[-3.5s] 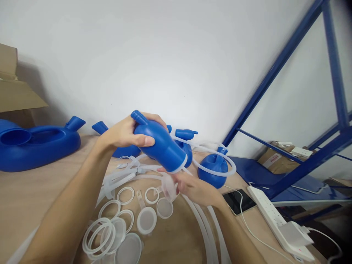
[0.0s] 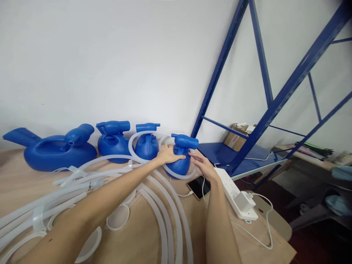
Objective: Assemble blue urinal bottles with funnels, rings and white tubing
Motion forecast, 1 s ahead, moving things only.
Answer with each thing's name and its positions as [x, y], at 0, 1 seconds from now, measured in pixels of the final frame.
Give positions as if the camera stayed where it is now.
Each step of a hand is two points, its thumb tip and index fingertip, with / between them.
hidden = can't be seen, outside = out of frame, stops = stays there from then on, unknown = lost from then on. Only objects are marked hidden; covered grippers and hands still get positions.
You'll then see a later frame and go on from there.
coiled white tubing: [177, 176] [182, 181]
right hand: [189, 158]/[187, 154] [187, 140]/[189, 140]

